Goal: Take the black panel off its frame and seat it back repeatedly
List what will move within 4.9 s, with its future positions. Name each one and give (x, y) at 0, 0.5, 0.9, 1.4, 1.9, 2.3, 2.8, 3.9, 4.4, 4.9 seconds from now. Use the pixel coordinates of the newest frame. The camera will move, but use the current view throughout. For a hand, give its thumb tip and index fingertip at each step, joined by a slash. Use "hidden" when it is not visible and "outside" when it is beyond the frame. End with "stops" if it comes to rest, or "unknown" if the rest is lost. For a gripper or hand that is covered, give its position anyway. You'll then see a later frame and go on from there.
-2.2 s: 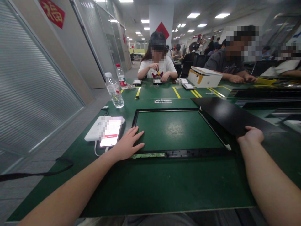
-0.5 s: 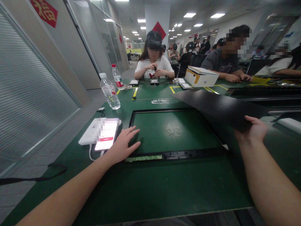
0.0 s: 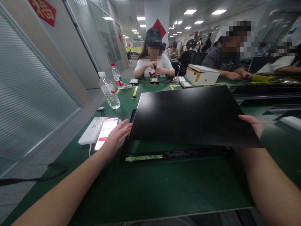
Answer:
black flat panel: (187, 117) (169, 123) (160, 120) (164, 122) (167, 126) (168, 127) stops
left hand: (129, 126)/(129, 120) (120, 124)/(123, 119) (120, 123)/(123, 115) (125, 128)/(125, 120) (129, 132)/(126, 124) (132, 134)/(129, 125) (133, 134)/(132, 126) stops
right hand: (235, 117)/(232, 114) (212, 121)/(211, 120) (211, 122)/(207, 119) (213, 121)/(211, 117) (213, 120)/(211, 119) (213, 120)/(212, 119) (214, 121)/(212, 120) (214, 123)/(211, 124) stops

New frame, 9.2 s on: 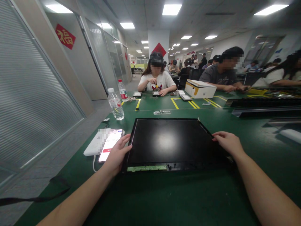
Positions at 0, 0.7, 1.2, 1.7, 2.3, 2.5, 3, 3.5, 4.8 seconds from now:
black flat panel: (171, 140) (172, 141) (172, 140) (172, 139) (171, 139) (171, 138) (171, 134) (175, 130) hidden
left hand: (134, 145)/(131, 135) (140, 152)/(136, 137) (138, 149)/(134, 134) (138, 147)/(135, 132) (137, 147)/(133, 131) (138, 147)/(133, 130) (135, 145)/(128, 128) (136, 146)/(135, 131) (145, 163)/(147, 146)
right hand: (216, 136)/(212, 136) (216, 136)/(212, 136) (216, 136)/(211, 136) (215, 136)/(211, 137) (215, 137)/(211, 135) (215, 135)/(212, 134) (213, 131)/(211, 132) (225, 127)/(214, 127) unknown

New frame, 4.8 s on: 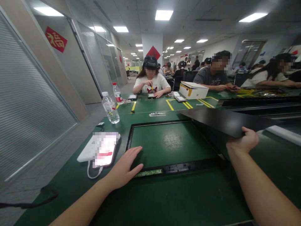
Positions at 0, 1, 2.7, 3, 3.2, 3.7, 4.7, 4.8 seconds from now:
black flat panel: hidden hidden (224, 125) (224, 125) (225, 124) (211, 126) (175, 130) (174, 131)
left hand: (141, 165)/(143, 149) (141, 164)/(143, 150) (142, 164)/(145, 152) (142, 164)/(145, 152) (143, 164)/(146, 152) (141, 164)/(145, 151) (118, 140)/(129, 135) (123, 145)/(128, 135)

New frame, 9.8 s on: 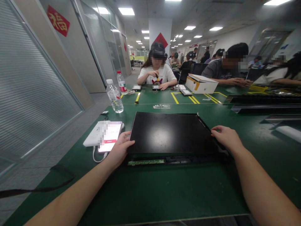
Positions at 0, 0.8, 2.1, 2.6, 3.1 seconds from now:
left hand: (136, 141)/(134, 132) (137, 142)/(133, 133) (139, 141)/(134, 131) (139, 147)/(135, 139) (136, 146)/(135, 139)

